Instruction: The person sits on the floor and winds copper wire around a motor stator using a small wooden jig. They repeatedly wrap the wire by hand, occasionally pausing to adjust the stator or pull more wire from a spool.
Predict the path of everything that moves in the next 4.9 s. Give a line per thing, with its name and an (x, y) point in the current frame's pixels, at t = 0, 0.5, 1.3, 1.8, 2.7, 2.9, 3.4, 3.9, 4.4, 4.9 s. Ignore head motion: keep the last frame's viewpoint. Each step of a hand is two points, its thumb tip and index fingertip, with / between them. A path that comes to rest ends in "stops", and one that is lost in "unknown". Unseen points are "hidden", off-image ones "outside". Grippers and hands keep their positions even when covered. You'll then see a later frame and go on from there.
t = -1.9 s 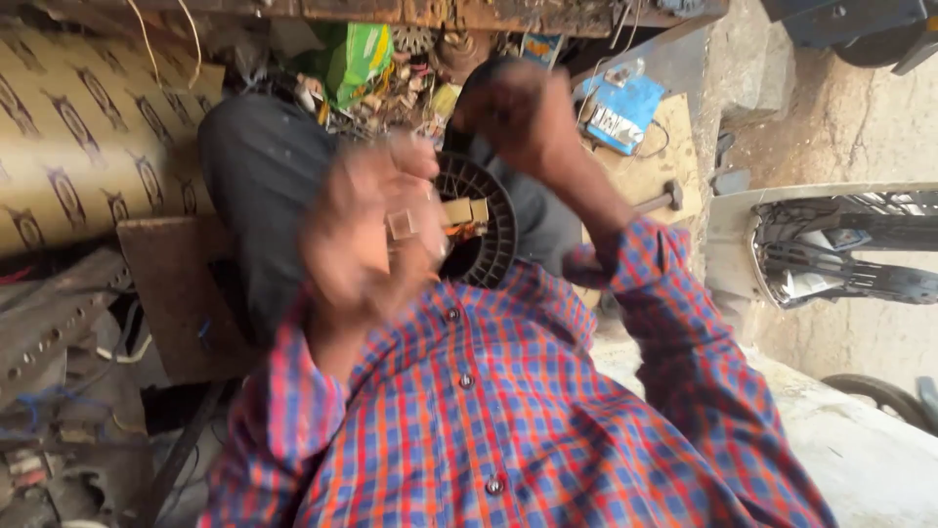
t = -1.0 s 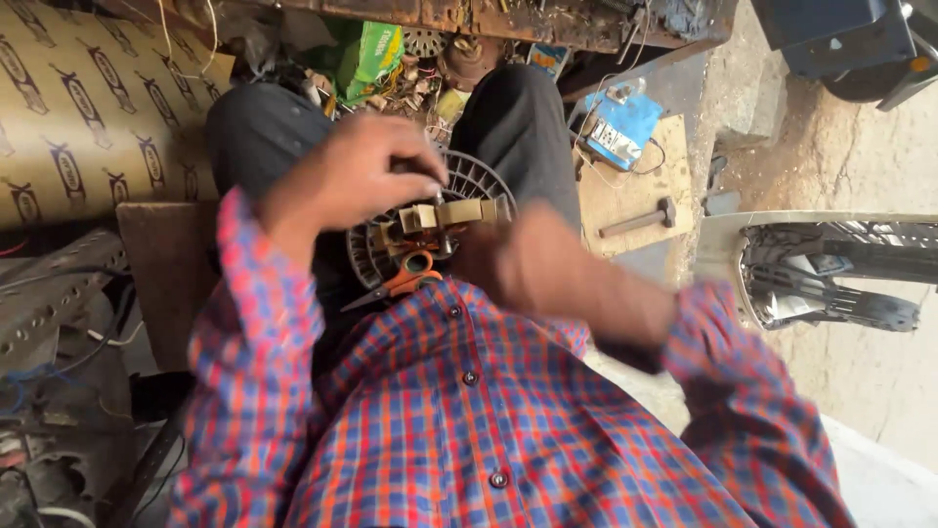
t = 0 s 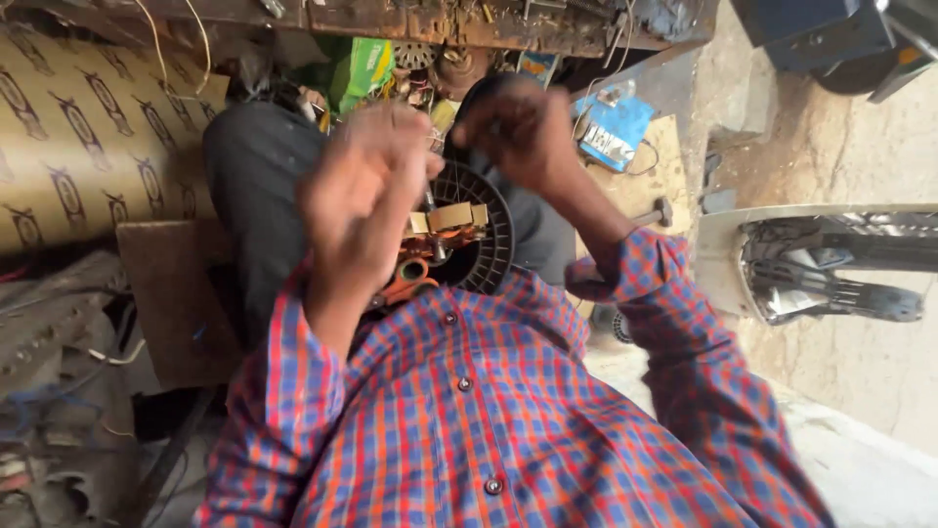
thin copper wire: (448, 147) (475, 178) (451, 141) (464, 172) (444, 231) (491, 265) (439, 263) (501, 271) (554, 115) (470, 159)
left hand: (422, 186)/(419, 179) (453, 259)/(446, 253) (463, 177)/(443, 168) (440, 245)/(438, 236) (461, 195)/(458, 181) (452, 231)/(454, 220) (442, 208)/(433, 191) (468, 270)/(471, 259) (518, 166)/(514, 158) (448, 264)/(449, 247)
right hand: (479, 139)/(474, 132) (499, 176)/(502, 170) (474, 150)/(469, 150) (481, 156)/(478, 149) (465, 227)/(477, 219) (502, 274)/(496, 267) (460, 269)/(465, 264) (510, 274)/(514, 265) (610, 98)/(622, 100) (483, 115)/(491, 112)

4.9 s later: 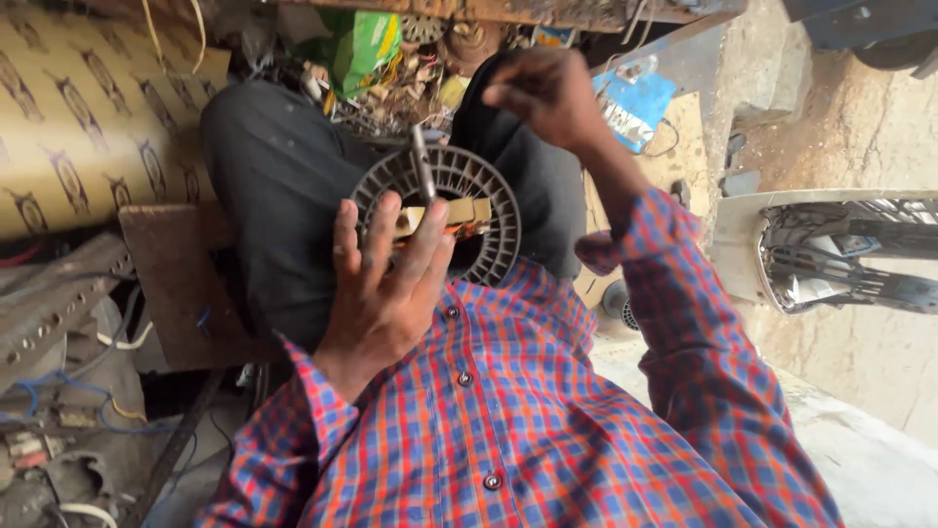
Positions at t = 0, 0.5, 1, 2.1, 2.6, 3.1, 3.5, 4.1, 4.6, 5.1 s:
thin copper wire: (469, 139) (523, 132) (519, 82) hidden (622, 233) (622, 233) (488, 159) (487, 188) (490, 213) (452, 245)
left hand: (442, 251)/(444, 234) (381, 236)/(362, 204) (403, 221)/(402, 200) (495, 482)/(519, 322) (545, 380)/(547, 258) (527, 411)/(546, 281) (447, 268)/(417, 197) (431, 229)/(423, 200) (443, 245)/(446, 235) (446, 182)/(446, 169)
right hand: (484, 91)/(493, 88) (576, 44)/(603, 51) outside (528, 505)/(439, 376) (544, 419)/(456, 362) unknown

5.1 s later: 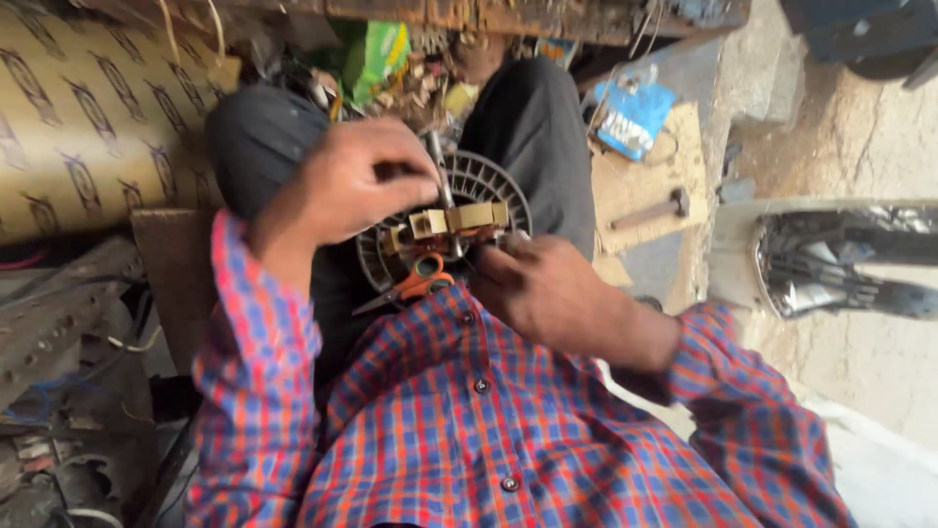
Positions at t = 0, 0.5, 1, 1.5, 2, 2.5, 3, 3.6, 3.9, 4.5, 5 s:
thin copper wire: (471, 255) (478, 128) (516, 192) (472, 250) (484, 122) (528, 189) (469, 251) (509, 146) (562, 278) (473, 213) (477, 128)
left hand: (474, 194)/(473, 181) (476, 162)/(459, 155) (467, 256)/(465, 244) (472, 182)/(470, 166) (501, 166)/(476, 144) (467, 238)/(467, 233) (431, 195)/(438, 184) (451, 195)/(450, 179) (480, 250)/(488, 236) (496, 169)/(483, 161) (460, 169)/(450, 161)
right hand: (494, 292)/(483, 277) (484, 132)/(494, 124) (535, 202)/(543, 190) (488, 248)/(493, 245) (493, 138)/(492, 131) (565, 181)/(569, 184) (498, 270)/(484, 260) (535, 118)/(539, 115) (636, 284)/(631, 275) (491, 205)/(500, 197) (503, 114)/(506, 112)

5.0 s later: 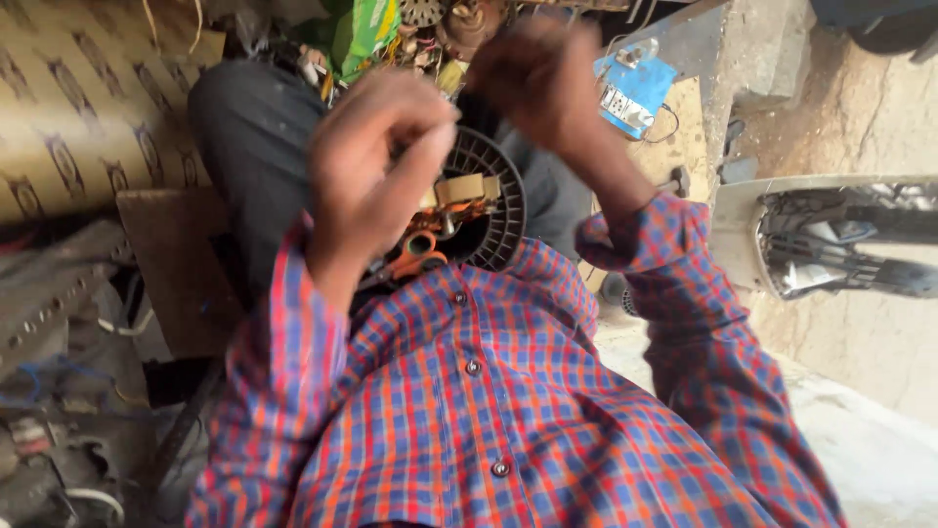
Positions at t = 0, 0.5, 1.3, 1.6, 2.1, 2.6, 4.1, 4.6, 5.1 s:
thin copper wire: (460, 106) (487, 152) (465, 103) (479, 255) (449, 87) (447, 244) (459, 134) (484, 114) (493, 94)
left hand: (438, 147)/(428, 138) (452, 224)/(453, 217) (436, 145)/(424, 131) (455, 173)/(457, 159) (480, 127)/(443, 120) (433, 181)/(434, 174) (466, 227)/(468, 188) (466, 217)/(486, 195) (466, 215)/(473, 199)
right hand: (485, 90)/(488, 88) (495, 153)/(504, 141) (491, 106)/(493, 102) (502, 259)/(496, 249) (471, 79)/(487, 65) (467, 261)/(456, 242) (473, 83)/(482, 70) (526, 52)/(546, 38) (556, 40)/(578, 28)

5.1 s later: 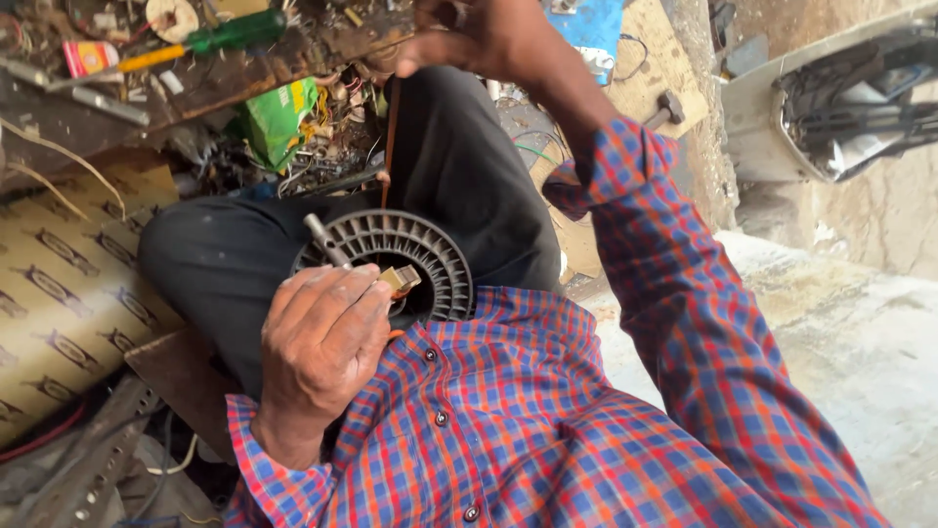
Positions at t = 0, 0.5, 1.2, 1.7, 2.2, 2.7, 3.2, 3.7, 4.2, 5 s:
motor stator with copper coils and shaft: (371, 289) (378, 291) (384, 295) (382, 295) (362, 288) (349, 302) (360, 292) (345, 307) (328, 328) (368, 288)
thin copper wire: (391, 147) (550, 266) (613, 323) (526, 231) (391, 259) (396, 234) (353, 208) (399, 254) (401, 334) (416, 277)
left hand: (387, 298)/(383, 285) (394, 307)/(382, 291) (381, 298)/(376, 290) (391, 294)/(389, 287) (359, 299)/(341, 286) (352, 309)/(333, 286) (370, 303)/(364, 294) (370, 321)/(365, 306) (322, 284)/(324, 260) (387, 308)/(375, 299)
right hand: (428, 70)/(447, 46) (631, 296)/(638, 252) (758, 411)/(705, 333) (637, 219)/(638, 191) (407, 259)/(386, 248) (413, 228)/(408, 217) (352, 184)/(351, 173) (390, 255)/(388, 252) (421, 327)/(418, 319) (462, 278)/(443, 276)

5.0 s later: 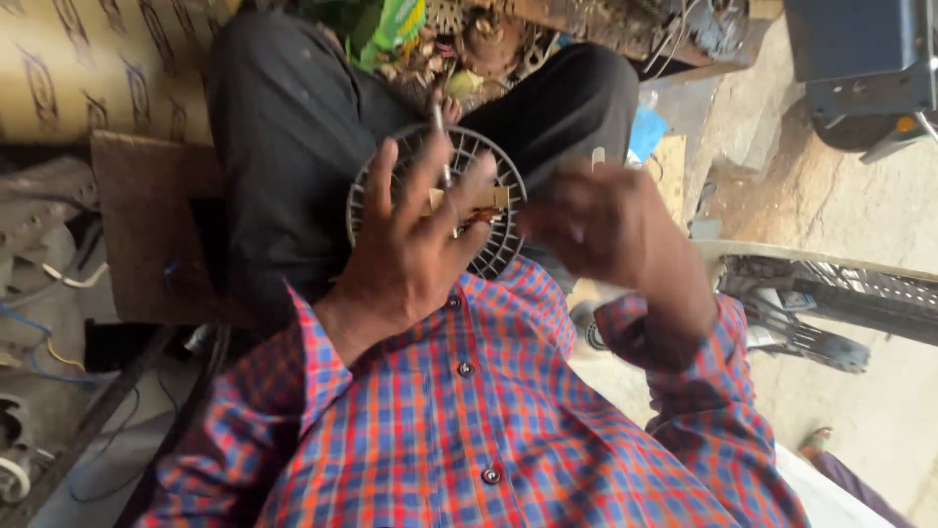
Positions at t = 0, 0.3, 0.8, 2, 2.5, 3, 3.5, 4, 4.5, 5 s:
motor stator with copper coils and shaft: (454, 205) (459, 195) (455, 204) (452, 210) (470, 209) (432, 209) (420, 206) (427, 195) (435, 200) (442, 197)
thin copper wire: (509, 217) (485, 109) (489, 131) (457, 234) (471, 142) (465, 229) (477, 167) (529, 200) (627, 239) (548, 207)
left hand: (460, 232)/(454, 219) (476, 223)/(454, 221) (466, 240)/(463, 220) (468, 171)/(471, 157) (459, 204)/(450, 193) (417, 242)/(428, 230) (394, 227)/(392, 204) (403, 200)/(403, 187) (411, 205)/(414, 191) (424, 199)/(425, 185)
right hand: (547, 238)/(535, 227) (508, 84)/(518, 82) (513, 95)/(524, 92) (489, 253)/(479, 236) (486, 104)/(508, 94) (478, 275)/(477, 260) (509, 143)/(516, 135) (601, 210)/(595, 215) (765, 268)/(774, 269) (659, 222)/(661, 221)

